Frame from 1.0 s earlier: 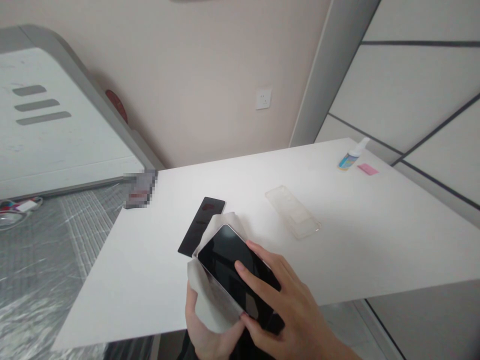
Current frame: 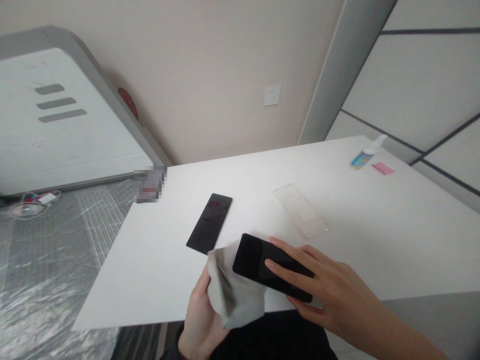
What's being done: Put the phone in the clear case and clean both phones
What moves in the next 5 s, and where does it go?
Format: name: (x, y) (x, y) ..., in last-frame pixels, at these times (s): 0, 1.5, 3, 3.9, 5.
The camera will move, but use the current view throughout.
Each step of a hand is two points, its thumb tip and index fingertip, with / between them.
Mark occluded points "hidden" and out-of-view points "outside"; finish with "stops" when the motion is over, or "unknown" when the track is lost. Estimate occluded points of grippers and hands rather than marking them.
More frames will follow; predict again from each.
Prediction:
black phone with rounded corners: (273, 268) (332, 229) (311, 262) (302, 271) (288, 256)
clear phone case: (301, 210) (301, 210) (292, 243) (284, 239) (294, 239)
grey cleaning cloth: (233, 289) (240, 173) (242, 179) stops
left hand: (222, 259)/(237, 259) (242, 183)/(245, 181) (269, 277)/(266, 222) (268, 282)/(262, 224) (251, 265)/(253, 224)
right hand: (301, 286)/(264, 267) (342, 252)/(336, 214) (328, 277)/(297, 240) (320, 296)/(292, 250) (324, 285)/(317, 241)

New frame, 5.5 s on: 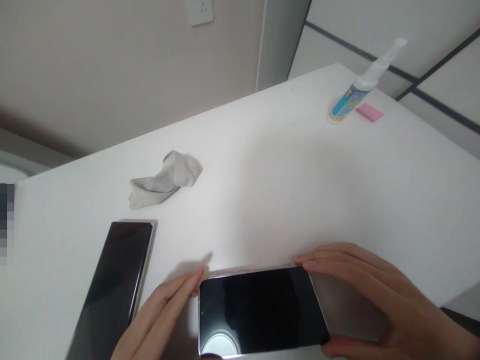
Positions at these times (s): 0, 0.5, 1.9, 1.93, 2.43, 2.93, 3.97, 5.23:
black phone with rounded corners: (261, 311) (260, 306) outside outside outside (247, 311) outside outside
black phone with square corners: (113, 292) (113, 292) (113, 292) (113, 292) (113, 292) (113, 292) (120, 305) (116, 327)
clear phone case: (261, 309) (260, 305) (246, 349) (246, 348) (234, 345) (253, 299) (160, 355) outside
grey cleaning cloth: (167, 180) (167, 180) (167, 180) (167, 180) (167, 180) (167, 180) (167, 180) (155, 234)
right hand: (317, 328)/(301, 268) (313, 320)/(294, 262) (316, 316)/(300, 235) (316, 315)/(301, 235) (313, 312)/(301, 235) (303, 299)/(294, 236) (202, 297)/(219, 246) (165, 251)/(167, 232)

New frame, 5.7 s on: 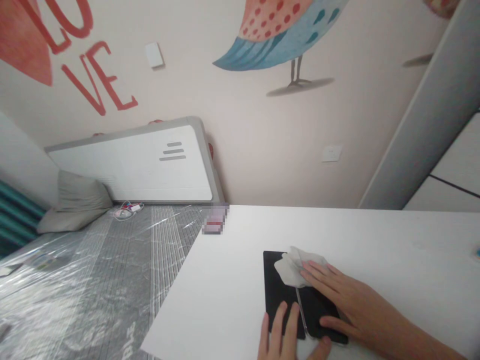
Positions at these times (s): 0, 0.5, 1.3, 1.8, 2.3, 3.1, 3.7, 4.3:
grey cleaning cloth: (299, 267) (298, 298) (295, 268) (279, 288) (274, 270) (271, 290) (300, 308) (301, 295)
right hand: (321, 332)/(301, 282) outside/(300, 300) (314, 311)/(298, 270) (301, 330)/(277, 289) (292, 322)/(270, 283) (288, 323)/(268, 289) outside/(303, 297) outside/(307, 293)

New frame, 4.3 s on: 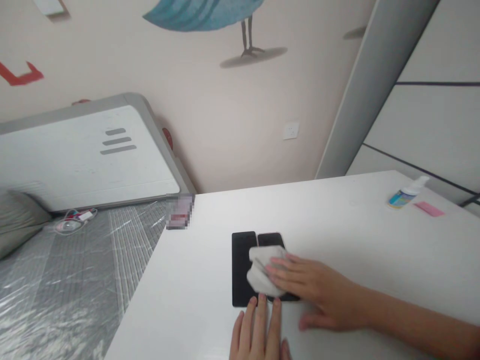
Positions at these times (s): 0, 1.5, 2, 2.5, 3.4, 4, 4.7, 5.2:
grey cleaning cloth: (267, 270) (242, 247) (238, 279) (289, 238) (359, 314) (373, 265) outside (358, 270)
left hand: (277, 330)/(276, 305) (271, 335)/(277, 305) (274, 335)/(276, 306) (273, 332)/(277, 304) (331, 307)/(327, 326) (325, 262)/(319, 270) (362, 292)/(339, 316) (341, 284)/(323, 243)
right hand: (300, 319)/(270, 268) (252, 294)/(234, 261) (255, 294)/(234, 274) (292, 235)/(276, 235) (382, 297)/(358, 292) (378, 260)/(375, 263) (436, 254)/(413, 265) (345, 257)/(331, 237)

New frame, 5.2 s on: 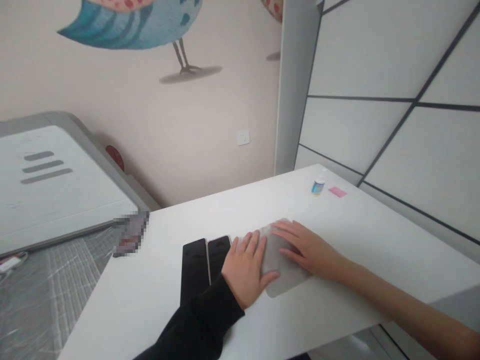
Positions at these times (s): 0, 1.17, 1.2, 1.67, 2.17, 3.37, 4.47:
black phone with square corners: (194, 270) (194, 270) (194, 270) (194, 270) (194, 270) (194, 270) (177, 293)
grey cleaning cloth: (283, 258) (274, 257) (274, 257) (274, 257) (274, 257) (274, 257) (275, 261)
small spray bottle: (319, 183) (295, 229) (293, 235) (289, 256) hidden (321, 178) (311, 186)
left hand: (277, 273)/(265, 239) (203, 250)/(209, 233) (202, 249)/(208, 233) (197, 248)/(205, 234) (195, 248)/(203, 235) (197, 250)/(203, 236) (194, 276)/(185, 250)
right hand: (281, 248)/(271, 232) (286, 216)/(286, 222) (285, 219)/(284, 225) (283, 239)/(270, 230) (292, 245)/(277, 235) (311, 181)/(315, 168) (272, 246)/(278, 238)

